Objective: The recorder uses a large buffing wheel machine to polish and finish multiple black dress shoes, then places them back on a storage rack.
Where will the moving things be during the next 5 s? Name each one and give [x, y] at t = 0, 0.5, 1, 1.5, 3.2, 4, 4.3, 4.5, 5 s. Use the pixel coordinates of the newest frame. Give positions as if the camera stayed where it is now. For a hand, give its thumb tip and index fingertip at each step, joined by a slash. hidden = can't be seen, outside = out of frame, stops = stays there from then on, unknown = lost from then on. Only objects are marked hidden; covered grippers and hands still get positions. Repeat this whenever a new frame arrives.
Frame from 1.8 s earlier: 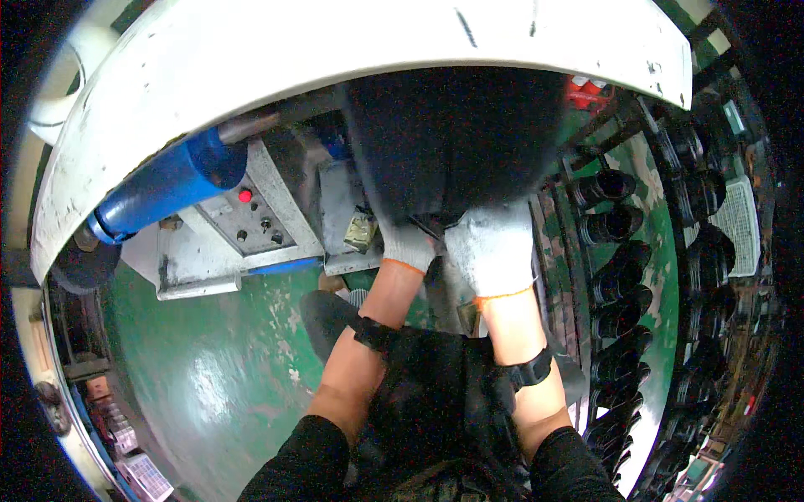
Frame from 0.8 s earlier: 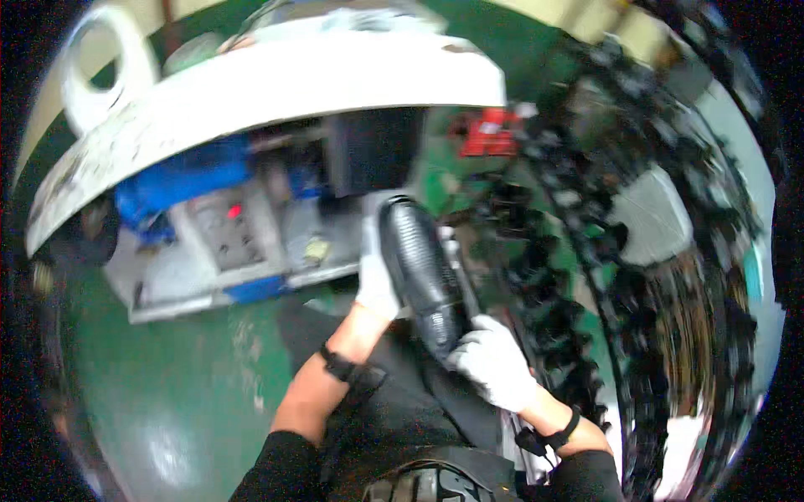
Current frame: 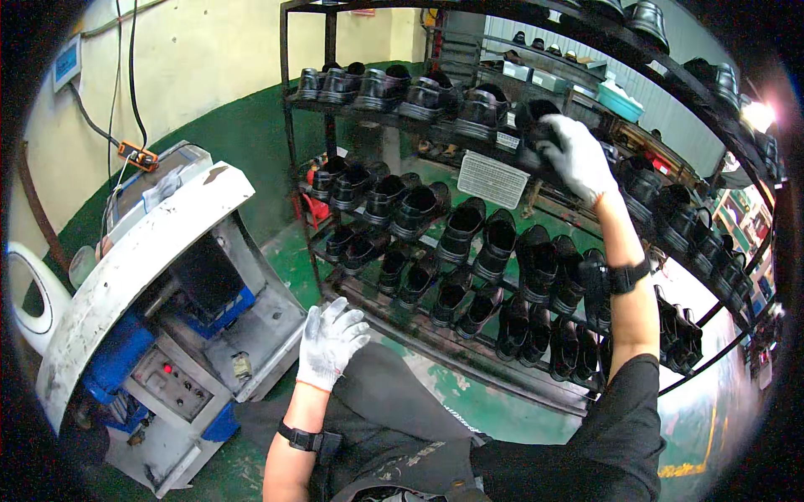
black leather dress shoe: [481, 110] [466, 106] [339, 296] [270, 349] [245, 341] [268, 356] [259, 349] [258, 343] [233, 345]
left hand: [309, 310]/[341, 303] [313, 329]/[336, 324] [295, 333]/[328, 316] [234, 352]/[251, 330] [207, 333]/[227, 327] [220, 332]/[235, 329] [227, 327]/[236, 313] [245, 315]/[243, 305] [227, 326]/[224, 321]
right hand: [547, 144]/[547, 117] [453, 114]/[474, 86] [346, 358]/[368, 345] [275, 345]/[269, 349] [251, 317]/[244, 303] [255, 291]/[249, 293] [252, 288]/[247, 290] [261, 286]/[256, 286] [259, 317]/[246, 303]

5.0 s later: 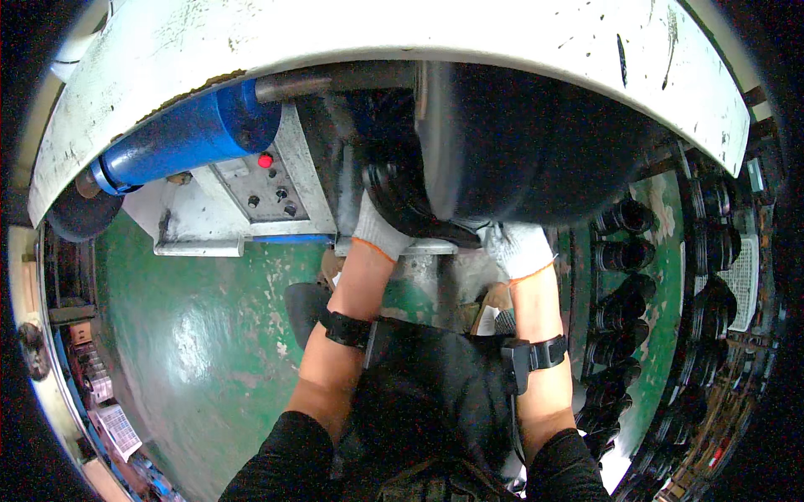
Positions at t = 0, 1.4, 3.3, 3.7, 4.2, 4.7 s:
black leather dress shoe: [408, 201] [518, 259] [703, 435] hidden hidden hidden
left hand: [425, 174]/[425, 154] [470, 179]/[489, 163] [626, 389]/[662, 393] [583, 384]/[596, 384] [531, 373]/[545, 375] [492, 325]/[552, 328]
right hand: [485, 217]/[489, 182] [532, 201]/[537, 176] outside unknown

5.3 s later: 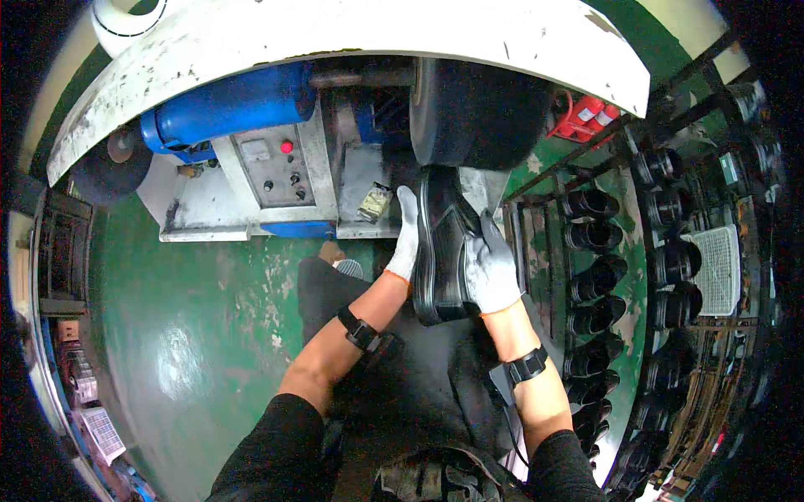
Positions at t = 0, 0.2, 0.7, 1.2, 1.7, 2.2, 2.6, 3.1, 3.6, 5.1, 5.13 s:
black perforated dress shoe: [445, 245] [442, 230] [434, 216] [431, 203] [425, 226] [423, 236] [432, 213] [447, 211] [410, 174] [465, 216] [461, 214]
left hand: [404, 185]/[452, 185] [400, 162]/[449, 170] [388, 134]/[415, 142] [397, 156]/[402, 152] [389, 148]/[408, 161] [413, 162]/[431, 171] [442, 159]/[464, 156] [425, 163]/[442, 157] [393, 148]/[407, 139] [427, 165]/[441, 151] [417, 164]/[437, 152]
right hand: [472, 230]/[466, 212] [483, 193]/[470, 197] [459, 191]/[462, 167] [459, 200]/[463, 178] [452, 186]/[456, 163] [479, 195]/[481, 176] [496, 190]/[495, 165] [504, 197]/[502, 174] [459, 184]/[459, 166] [483, 174]/[489, 149] [483, 174]/[490, 147]

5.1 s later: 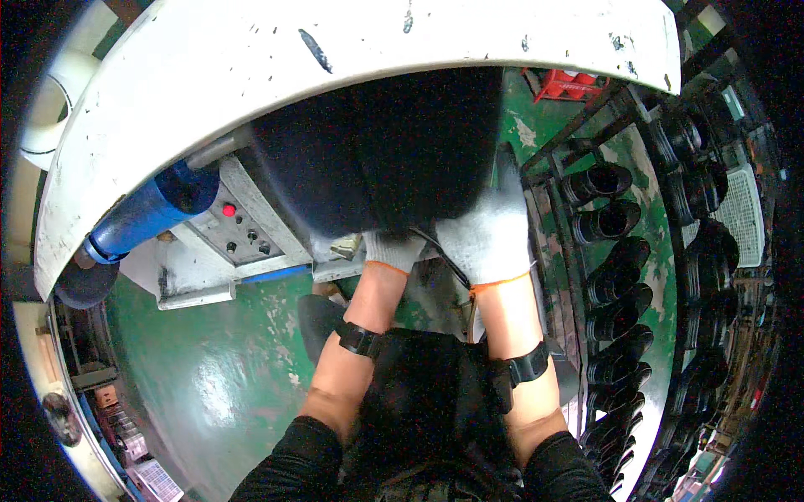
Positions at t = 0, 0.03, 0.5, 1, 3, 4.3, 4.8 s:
black perforated dress shoe: [440, 248] [435, 246] [436, 237] [441, 305] hidden hidden hidden
black leather dress shoe: hidden hidden hidden hidden [497, 396] [400, 251] [390, 238]
left hand: [384, 194]/[400, 169] [373, 194]/[396, 170] [381, 188]/[425, 173] [373, 224]/[444, 218] [439, 324]/[508, 312] [330, 174]/[374, 163] [337, 182]/[359, 170]
right hand: [447, 200]/[449, 165] [445, 201]/[447, 164] [440, 256]/[418, 253] [438, 352]/[446, 326] [493, 484]/[531, 471] [413, 188]/[410, 182] [424, 206]/[425, 182]

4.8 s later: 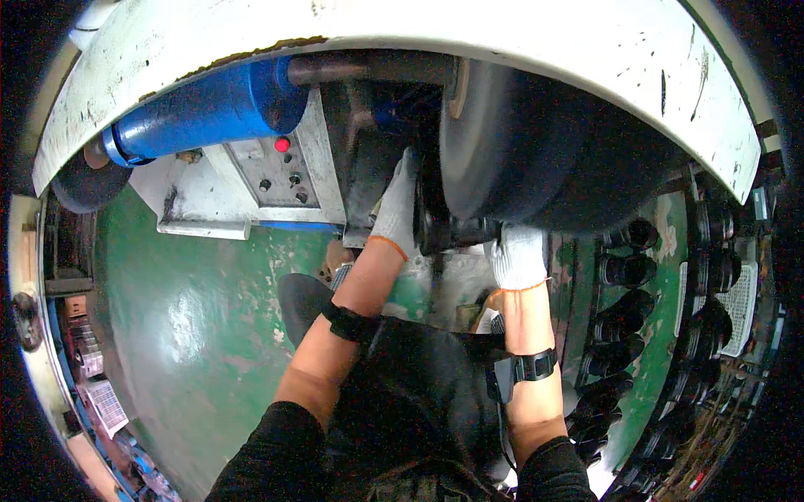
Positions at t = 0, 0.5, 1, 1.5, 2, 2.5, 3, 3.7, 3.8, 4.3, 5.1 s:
black leather dress shoe: [446, 223] [436, 242] [446, 264] [440, 248] [441, 225] [410, 190] [423, 202] [514, 257] [512, 256] [474, 229] [512, 294]
left hand: [408, 152]/[429, 147] [408, 159]/[424, 172] [410, 156]/[421, 158] [444, 184]/[467, 182] [445, 177]/[456, 165] [414, 160]/[425, 145] [376, 141]/[411, 123] [469, 172]/[502, 161] [467, 172]/[502, 161] [434, 179]/[463, 169] [476, 226]/[520, 238]
right hand: [492, 203]/[496, 181] [490, 218]/[489, 192] [494, 208]/[498, 177] [513, 189]/[513, 166] [515, 215]/[519, 189] [465, 211]/[477, 179] [461, 192]/[476, 153] [550, 223]/[550, 237] [546, 222]/[546, 235] [505, 238]/[510, 238] [457, 398]/[474, 381]

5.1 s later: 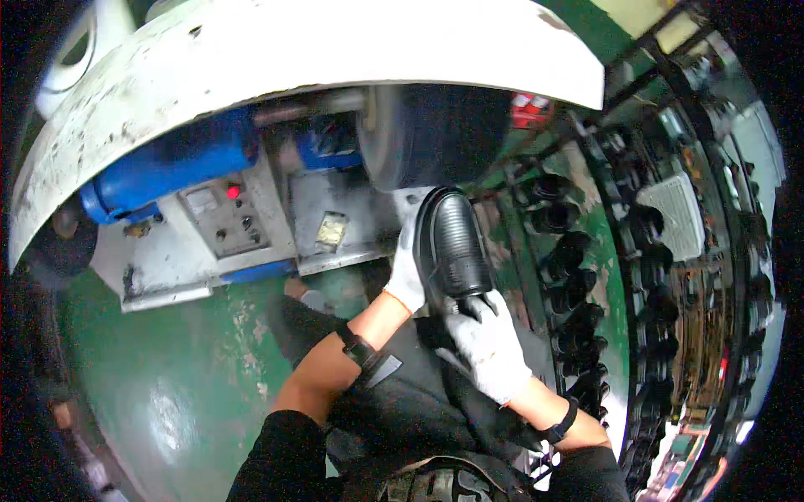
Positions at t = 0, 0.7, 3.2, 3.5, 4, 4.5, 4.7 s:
black leather dress shoe: [452, 251] [754, 171] hidden hidden hidden hidden hidden
black leather dress shoe: hidden [723, 117] [388, 227] [378, 210] [380, 205] [385, 241] [382, 229]
left hand: [409, 214]/[445, 213] [438, 230]/[468, 238] [339, 170]/[344, 174] [333, 170]/[331, 167] [348, 189]/[359, 186] [339, 185]/[360, 190] [363, 190]/[385, 191]
right hand: [444, 349]/[451, 327] [748, 195]/[754, 189] [408, 215]/[413, 204] [417, 205]/[415, 201] [410, 210]/[417, 205] [413, 212]/[408, 192] [426, 203]/[422, 180]

